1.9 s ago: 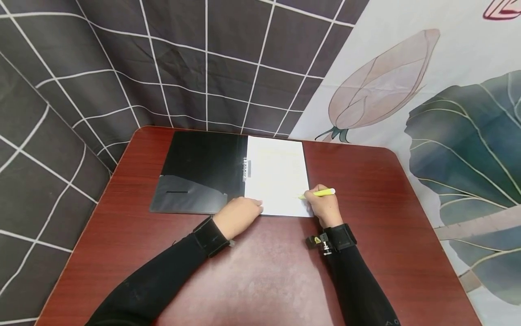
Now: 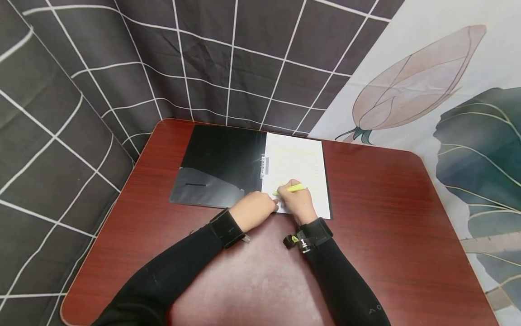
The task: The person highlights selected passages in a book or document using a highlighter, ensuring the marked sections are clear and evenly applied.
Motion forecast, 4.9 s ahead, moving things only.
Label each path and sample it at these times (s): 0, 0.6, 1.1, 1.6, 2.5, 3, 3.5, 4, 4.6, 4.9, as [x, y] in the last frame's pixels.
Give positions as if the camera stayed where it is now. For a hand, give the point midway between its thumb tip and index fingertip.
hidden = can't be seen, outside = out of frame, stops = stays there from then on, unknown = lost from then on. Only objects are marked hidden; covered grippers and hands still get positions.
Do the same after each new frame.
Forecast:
yellow highlighter: [292, 189] [296, 189] [299, 190] [304, 191] [307, 192] [347, 193] [353, 194] stops
left hand: [274, 212] [275, 211] [277, 210] [278, 209] [277, 209] [276, 213] [295, 217] [301, 217] [307, 213] [308, 213]
right hand: [286, 193] [288, 194] [292, 195] [297, 196] [301, 195] [338, 190] [344, 190] [347, 189] stops

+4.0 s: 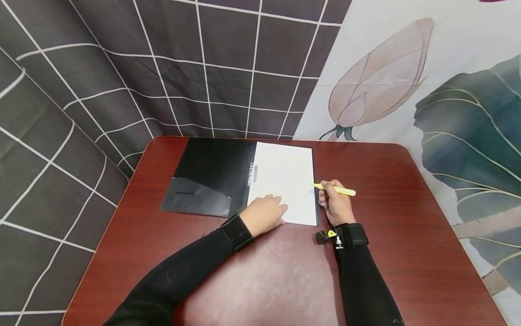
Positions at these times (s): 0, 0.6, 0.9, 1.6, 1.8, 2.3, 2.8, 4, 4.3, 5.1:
yellow highlighter: [337, 189] [337, 188] [337, 187] [338, 188] [338, 188] [339, 187] [344, 187] [323, 188] [311, 190] [317, 191]
white printed document pages: [283, 182] [284, 181] [284, 181] [284, 179] [283, 180] [284, 180] [284, 180] [270, 175] [257, 175] [258, 184]
black folder: [241, 177] [241, 177] [241, 177] [241, 177] [241, 177] [241, 177] [241, 177] [241, 177] [206, 170] [192, 183]
left hand: [288, 217] [292, 213] [293, 213] [301, 208] [301, 207] [299, 203] [296, 197] [249, 169] [231, 186] [215, 222]
right hand: [329, 186] [330, 184] [330, 184] [330, 183] [331, 184] [333, 180] [340, 174] [314, 182] [303, 190] [309, 189]

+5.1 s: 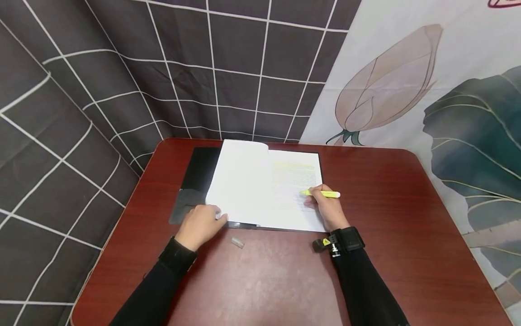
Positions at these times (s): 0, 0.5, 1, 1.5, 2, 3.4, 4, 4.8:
yellow highlighter: [322, 194] [323, 194] [323, 194] [328, 190] [298, 179] [293, 179] [293, 179] [299, 180]
left hand: [222, 222] [267, 206] [275, 213] [278, 210] stops
right hand: [314, 192] [316, 193] [316, 193] [319, 186] [293, 180] [288, 182] [288, 182] [294, 183]

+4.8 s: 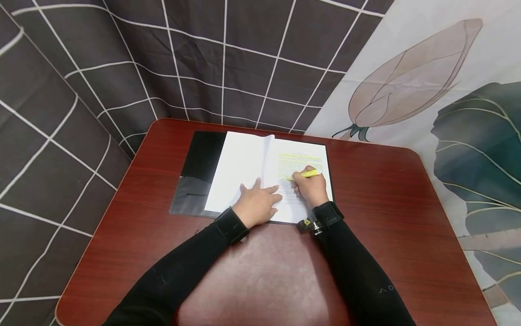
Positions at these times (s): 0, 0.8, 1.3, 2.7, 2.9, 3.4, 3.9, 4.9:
yellow highlighter: [306, 175] [313, 175] [318, 176] [330, 177] [333, 177] [337, 178] [341, 178] [348, 178]
right hand: [301, 178] [308, 179] [312, 180] [323, 180] [325, 180] [330, 180] [335, 181] [339, 178]

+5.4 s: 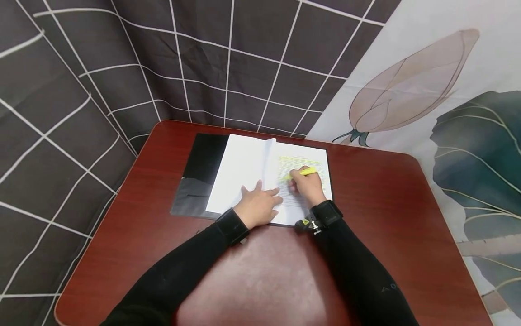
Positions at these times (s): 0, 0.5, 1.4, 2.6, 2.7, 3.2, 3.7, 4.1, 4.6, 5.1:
yellow highlighter: [302, 173] [297, 175] [298, 176] [304, 176] [304, 176] [325, 168] [308, 178] [302, 180] stops
right hand: [297, 175] [292, 178] [293, 179] [298, 180] [298, 180] [316, 169] [303, 179] [297, 181] [296, 182] [292, 183]

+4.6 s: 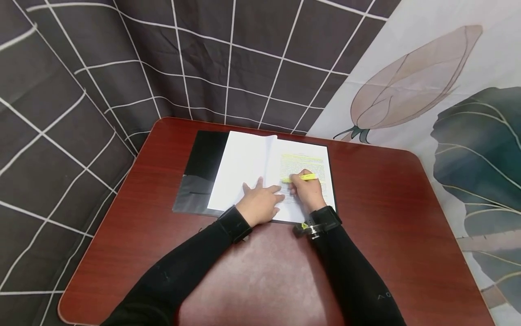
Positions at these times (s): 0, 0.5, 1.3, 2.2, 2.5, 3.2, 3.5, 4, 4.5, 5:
yellow highlighter: [302, 178] [299, 179] [300, 178] [306, 178] [308, 178] [313, 180] [316, 179] [321, 180] [326, 180] [330, 182]
right hand: [297, 180] [294, 180] [294, 181] [300, 182] [302, 182] [308, 183] [310, 183] [314, 183] [319, 184] [323, 185]

